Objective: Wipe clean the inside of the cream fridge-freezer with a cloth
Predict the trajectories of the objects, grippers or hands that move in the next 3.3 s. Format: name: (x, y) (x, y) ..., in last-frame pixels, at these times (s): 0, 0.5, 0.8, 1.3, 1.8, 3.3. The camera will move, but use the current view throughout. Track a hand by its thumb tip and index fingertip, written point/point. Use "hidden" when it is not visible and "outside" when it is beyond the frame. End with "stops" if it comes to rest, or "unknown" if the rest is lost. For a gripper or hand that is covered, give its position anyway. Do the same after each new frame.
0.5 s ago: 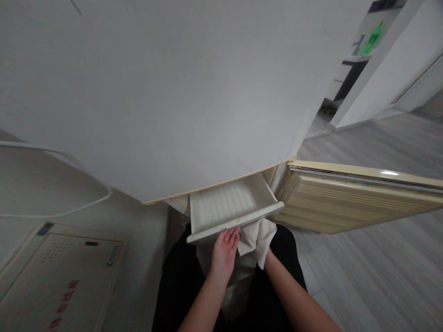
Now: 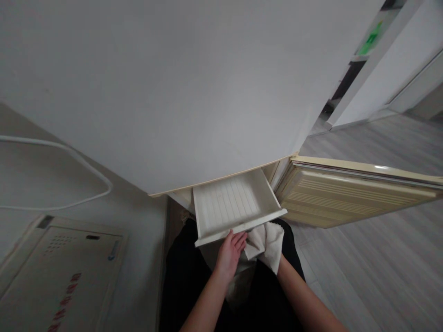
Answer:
white cloth: hidden (262, 192) (226, 199) (228, 194) (240, 191) (220, 204)
left hand: (233, 232)/(241, 234) (216, 229)/(215, 223) (216, 230)/(214, 223) (213, 228)/(206, 212) stops

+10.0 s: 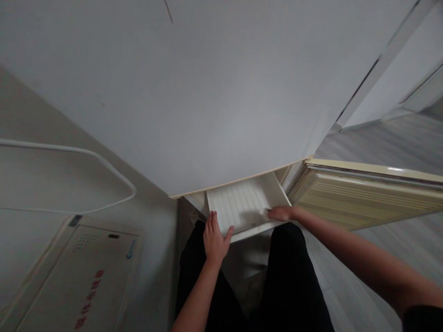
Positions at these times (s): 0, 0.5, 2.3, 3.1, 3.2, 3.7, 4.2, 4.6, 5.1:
white cloth: (268, 215) (280, 188) (242, 223) (217, 239) (219, 236) (263, 226) (237, 241) (227, 242) (291, 210)
right hand: (268, 216)/(274, 222) (278, 211)/(276, 207) (224, 233)/(225, 237) (212, 271)/(211, 263) (211, 264)/(209, 251) (265, 226)/(266, 218) (242, 240)/(244, 224) (226, 248)/(227, 233) (300, 220)/(300, 210)

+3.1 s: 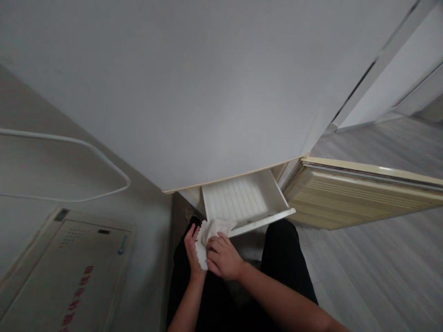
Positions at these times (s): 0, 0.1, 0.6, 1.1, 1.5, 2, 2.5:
white cloth: (211, 235) (214, 232) (257, 222) (231, 237) (221, 238) (285, 207) (298, 204)
white plastic freezer drawer: (244, 202) (244, 202) (243, 203) (243, 202) (242, 203) (242, 205) (239, 194)
left hand: (192, 240)/(195, 228) (195, 242)/(198, 229) (226, 236)/(221, 219) (229, 235)/(221, 216) (212, 233)/(208, 219) (238, 253)/(237, 235) (245, 215)/(252, 202)
right hand: (205, 266)/(205, 259) (205, 259)/(202, 246) (260, 223)/(261, 215) (236, 236)/(238, 220) (220, 244)/(221, 229) (294, 217)/(294, 207) (302, 216)/(294, 218)

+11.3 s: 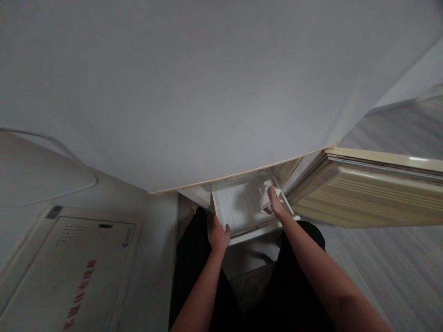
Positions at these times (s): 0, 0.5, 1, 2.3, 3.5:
white cloth: hidden (224, 201) (255, 193) (247, 204) (252, 201)

